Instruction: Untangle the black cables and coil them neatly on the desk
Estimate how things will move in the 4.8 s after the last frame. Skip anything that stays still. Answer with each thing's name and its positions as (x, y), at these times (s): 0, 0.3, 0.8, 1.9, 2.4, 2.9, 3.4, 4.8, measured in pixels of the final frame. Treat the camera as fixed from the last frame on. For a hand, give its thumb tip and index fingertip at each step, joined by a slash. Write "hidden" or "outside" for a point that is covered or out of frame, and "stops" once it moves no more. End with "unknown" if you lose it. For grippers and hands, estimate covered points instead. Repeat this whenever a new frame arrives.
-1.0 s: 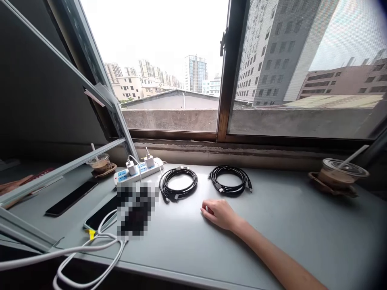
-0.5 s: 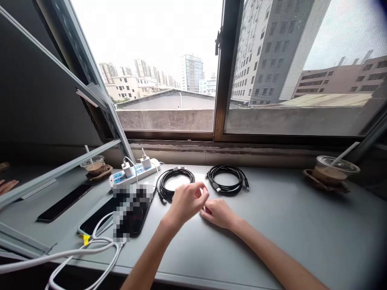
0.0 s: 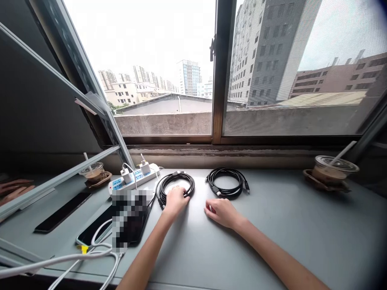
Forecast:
black cable: (175, 186) (175, 185) (175, 145) (197, 161) (216, 163) (233, 151) (212, 155) (216, 162)
left hand: (188, 196)/(186, 193) (190, 184)/(185, 192) (178, 137)/(187, 147) (206, 134)/(207, 136) (229, 154)/(231, 152) (214, 131)/(217, 147) (200, 133)/(206, 143) (173, 118)/(184, 130)
right hand: (207, 208)/(210, 213) (207, 208)/(210, 212) (207, 206)/(211, 211) (225, 166)/(223, 172) (220, 136)/(221, 156) (244, 130)/(232, 129) (223, 142)/(223, 141) (235, 146)/(241, 133)

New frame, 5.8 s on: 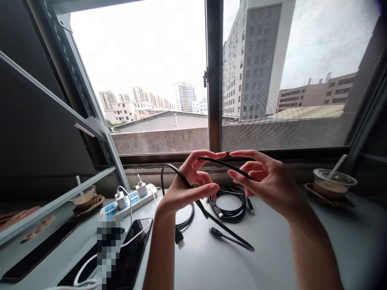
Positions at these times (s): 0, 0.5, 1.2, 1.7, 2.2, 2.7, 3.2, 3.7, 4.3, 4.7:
black cable: (204, 197) (211, 202) (198, 196) (216, 190) (222, 176) (224, 181) (229, 185) (211, 193) (208, 191) (200, 188)
left hand: (219, 186)/(216, 160) (190, 184)/(200, 136) (126, 160)/(182, 127) (142, 149)/(169, 128) (157, 149)/(171, 132) (196, 154)/(207, 180) (181, 150)/(182, 183) (194, 147)/(204, 168) (198, 148)/(220, 152) (200, 148)/(209, 146)
right hand: (228, 176)/(229, 156) (238, 178)/(251, 181) (221, 220)/(214, 232) (286, 174)/(272, 172) (308, 145)/(300, 141) (281, 143)/(279, 143) (286, 142)/(280, 142) (238, 160)/(230, 159) (217, 170)/(220, 186) (210, 176)/(204, 168)

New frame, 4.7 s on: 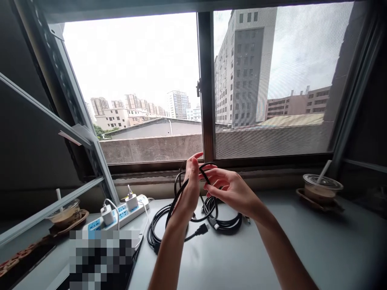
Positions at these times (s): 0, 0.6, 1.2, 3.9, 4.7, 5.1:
black cable: (195, 200) (206, 179) (217, 190) (241, 202) (247, 194) (258, 179)
left hand: (194, 158)/(203, 154) (152, 155)/(165, 159) (175, 155)/(187, 154) (221, 181)/(207, 160) (217, 177)/(208, 170) (242, 219)/(222, 238)
right hand: (205, 187)/(199, 178) (261, 152)/(263, 153) (263, 149)/(259, 148) (260, 172)/(247, 162) (259, 169)/(255, 161) (276, 154)/(277, 145)

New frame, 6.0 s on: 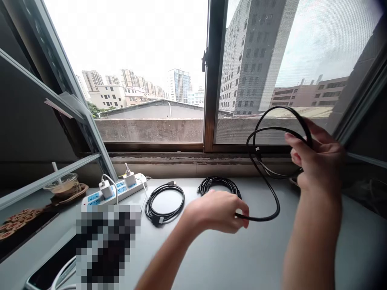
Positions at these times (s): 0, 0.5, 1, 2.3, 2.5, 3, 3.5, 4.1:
black cable: (275, 157) (245, 190) (225, 169) (242, 160) (250, 151) (236, 145) (210, 146) (216, 160)
left hand: (241, 225)/(244, 233) (231, 172)/(217, 139) (199, 145)/(198, 137) (215, 156)/(212, 174) (221, 162)/(227, 172) (225, 160)/(235, 169) (190, 138)/(191, 152) (197, 143)/(185, 160)
right hand: (283, 136)/(299, 119) (244, 160)/(243, 137) (233, 166)/(227, 150) (253, 148)/(258, 130) (262, 143)/(272, 126) (263, 143)/(273, 131) (228, 141)/(248, 123) (237, 143)/(235, 130)

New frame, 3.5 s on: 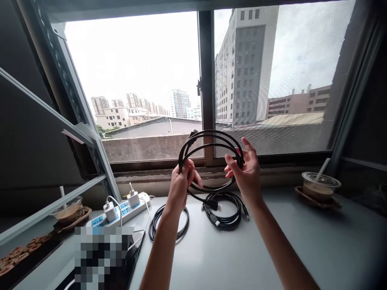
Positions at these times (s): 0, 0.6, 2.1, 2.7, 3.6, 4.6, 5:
black cable: (210, 163) (217, 176) (225, 190) (215, 195) (231, 176) (226, 205) (226, 205)
left hand: (191, 157)/(193, 169) (198, 162)/(188, 178) (214, 163)/(222, 188) (213, 166)/(203, 185) (216, 181)/(216, 190) (213, 208)/(211, 202) (212, 199)/(211, 199)
right hand: (226, 157)/(243, 139) (233, 159)/(231, 148) (235, 159)/(230, 156) (231, 167)/(219, 162) (239, 155)/(241, 149) (230, 189)/(231, 189) (231, 189)/(233, 190)

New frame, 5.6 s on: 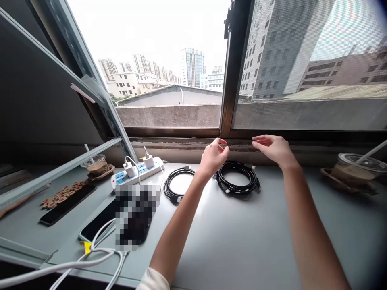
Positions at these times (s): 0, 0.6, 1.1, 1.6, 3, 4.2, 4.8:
black cable: (180, 184) (180, 184) (180, 184) (180, 184) hidden (207, 144) hidden
left hand: (229, 148)/(228, 146) (228, 145)/(228, 142) (198, 121)/(196, 120) (232, 144)/(226, 146) unknown
right hand: (253, 144)/(252, 141) (286, 123)/(287, 118) (258, 127)/(255, 133) (247, 137)/(247, 139) (271, 129)/(274, 130) (234, 151)/(231, 151) (267, 119)/(258, 125)

